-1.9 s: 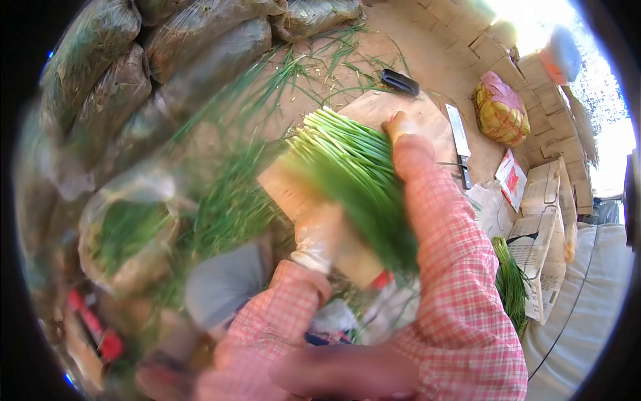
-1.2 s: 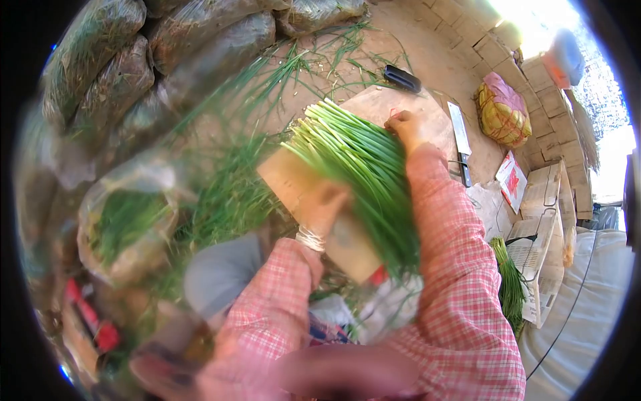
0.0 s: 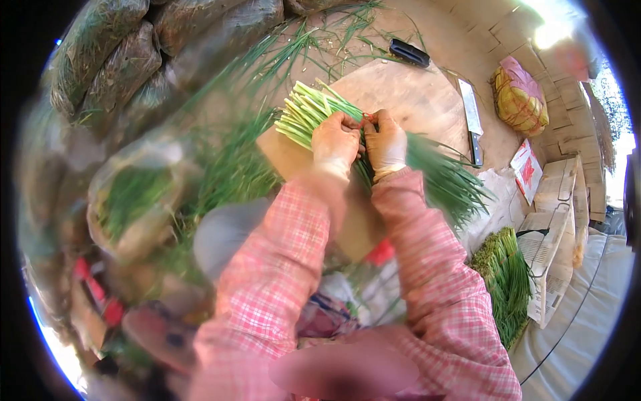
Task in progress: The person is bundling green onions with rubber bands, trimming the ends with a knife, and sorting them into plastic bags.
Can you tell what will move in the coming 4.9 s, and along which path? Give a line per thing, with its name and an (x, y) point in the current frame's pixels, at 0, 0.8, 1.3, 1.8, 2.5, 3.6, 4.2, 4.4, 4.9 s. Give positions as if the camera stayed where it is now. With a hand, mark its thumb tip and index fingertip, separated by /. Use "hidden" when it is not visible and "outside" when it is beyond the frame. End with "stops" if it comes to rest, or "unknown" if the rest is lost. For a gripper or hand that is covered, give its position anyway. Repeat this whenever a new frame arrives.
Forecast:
bundle of green onions: (381, 150) (380, 158) (378, 156) (382, 150) (374, 157) (342, 145) (373, 146) stops
red tie band: (363, 122) (362, 123) (361, 123) (356, 128) (346, 138) (334, 156) hidden hidden hidden
left hand: (368, 125)/(358, 129) (358, 129)/(360, 125) (357, 130)/(358, 126) (372, 156)/(382, 110) (347, 168)/(354, 115) (292, 113)/(293, 104) (291, 120)/(287, 114) (285, 108)/(280, 103) (290, 89)/(298, 84)
right hand: (367, 121)/(374, 120) (372, 132)/(368, 121) (360, 120)/(363, 126) (370, 124)/(371, 120) (319, 222)/(316, 218) (266, 81)/(270, 78) (312, 137)/(319, 116) (319, 127)/(324, 117) (321, 123)/(321, 122)

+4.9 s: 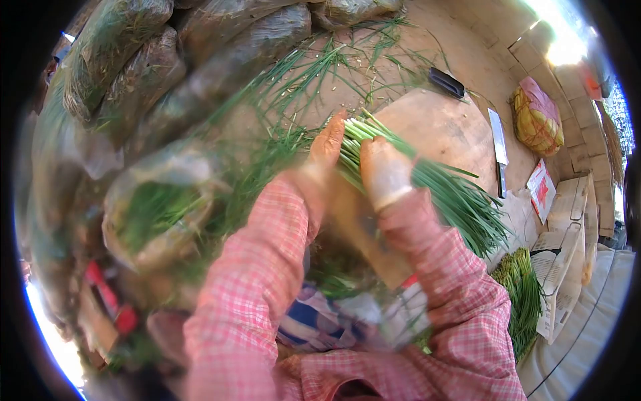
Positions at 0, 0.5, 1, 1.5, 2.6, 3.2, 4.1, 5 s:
bundle of green onions: (421, 182) (427, 179) (437, 192) (427, 202) (467, 168) (488, 155) (439, 180) (427, 190)
red tie band: hidden (410, 165) (414, 163) hidden hidden hidden (406, 186) (402, 192)
left hand: (340, 121)/(343, 113) (338, 122)/(342, 115) (337, 112)/(348, 110) (429, 165)/(418, 161) (413, 243)/(416, 129) (428, 210)/(443, 160) (394, 200)/(397, 148) (389, 213)/(383, 167)
right hand: (370, 159)/(370, 158) (359, 151)/(361, 150) (346, 162)/(348, 149) (394, 209)/(388, 195) (414, 185)/(437, 155) (427, 189)/(442, 164) (432, 236)/(423, 229) (393, 236)/(393, 232)

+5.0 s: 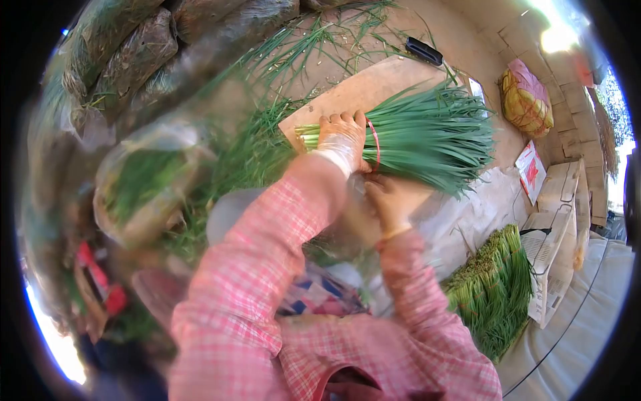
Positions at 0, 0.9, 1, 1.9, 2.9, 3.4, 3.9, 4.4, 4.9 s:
bundle of green onions: (401, 140) (402, 135) (399, 130) (392, 119) (381, 107) (382, 107) (387, 112) (388, 130) (392, 128)
red tie band: (376, 141) (380, 146) (379, 143) (367, 113) (363, 126) (362, 132) (368, 132) (374, 132) (393, 133)
left hand: (364, 164)/(356, 118) (372, 144)/(374, 114) (371, 132)/(370, 111) (378, 148)/(378, 135) (365, 131)/(363, 90) (350, 100)/(348, 95) (357, 123)/(357, 103) (393, 147)/(403, 142) (397, 144)/(376, 83)
right hand: (368, 185)/(368, 182) (382, 170)/(382, 172) (381, 159)/(379, 161) (386, 149)/(384, 149) (381, 101)/(384, 110) (369, 165)/(366, 175) (368, 204)/(359, 201) (380, 117)/(381, 111) (449, 144)/(459, 123)

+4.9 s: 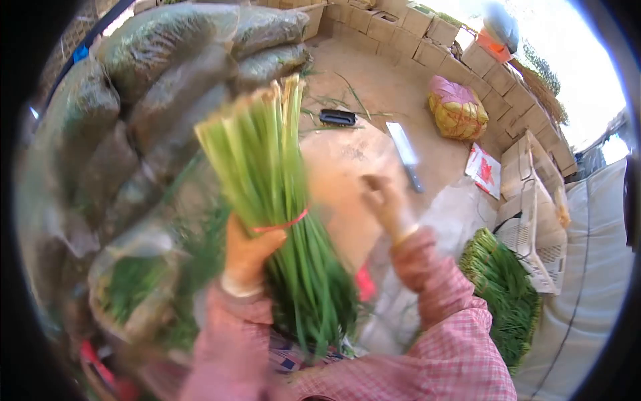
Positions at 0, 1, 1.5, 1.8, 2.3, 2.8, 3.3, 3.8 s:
bundle of green onions: (282, 221) (277, 224) (269, 222) (272, 222) (271, 225) (271, 224) (233, 214) (358, 277)
black-handled kitchen knife: (405, 152) (408, 212) (370, 228) (363, 226) (360, 224) (354, 220) (399, 153) (399, 153)
left hand: (284, 232)/(267, 190) (344, 232)/(344, 197) (336, 221)/(329, 205) (341, 216)/(334, 202) (335, 217)/(330, 205) (341, 218)/(336, 200) (221, 213)/(204, 167) (347, 270)/(380, 255)
right hand: (363, 200)/(366, 178) (406, 243)/(415, 231) (385, 261)/(385, 260) (377, 258)/(379, 254) (376, 246)/(376, 247) (368, 242)/(368, 241) (385, 174)/(383, 165) (352, 267)/(338, 256)

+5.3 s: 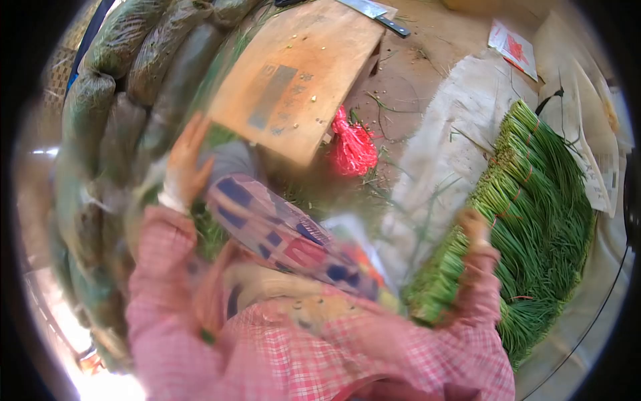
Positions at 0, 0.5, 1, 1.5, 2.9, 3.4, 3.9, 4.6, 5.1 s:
bunch of untrimmed green onions: hidden hidden (165, 212) (165, 212) (180, 232) (187, 236) (178, 234) (184, 245) (157, 284)
left hand: (208, 156)/(207, 117) (173, 212)/(160, 181) (190, 238)/(175, 220) (158, 236)/(161, 234) (160, 263)/(163, 262) (168, 261)/(168, 260) (157, 274)/(161, 270) (155, 277)/(158, 278) (128, 311)/(129, 313)
right hand: (459, 218)/(459, 217) (345, 179)/(343, 182) (345, 177)/(336, 177) (188, 121)/(180, 120) (145, 259)/(136, 258) (152, 255)/(148, 256) (163, 271)/(160, 272) (169, 252)/(168, 253) (169, 244)/(166, 247)

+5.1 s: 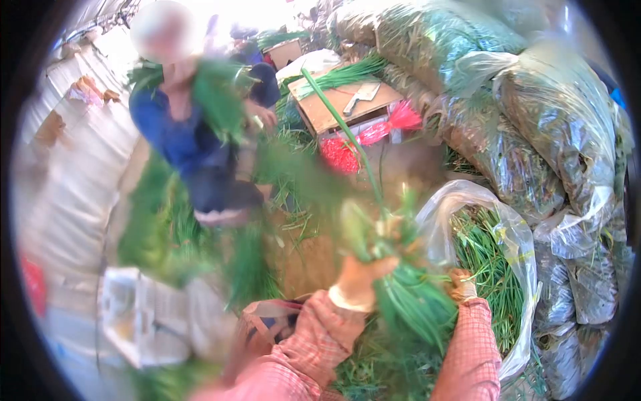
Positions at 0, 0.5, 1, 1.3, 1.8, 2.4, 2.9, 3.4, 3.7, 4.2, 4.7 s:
bunch of untrimmed green onions: (406, 286) (364, 239) (129, 70) (371, 286) outside outside outside hidden outside outside outside
single green stalk: hidden hidden hidden hidden (522, 351) outside (457, 336) hidden hidden hidden hidden
left hand: (394, 261)/(392, 228) (265, 136)/(287, 115) unknown
right hand: (446, 288)/(446, 278) (446, 287)/(448, 276) (447, 285)/(452, 275) (431, 350)/(412, 330) outside outside outside unknown

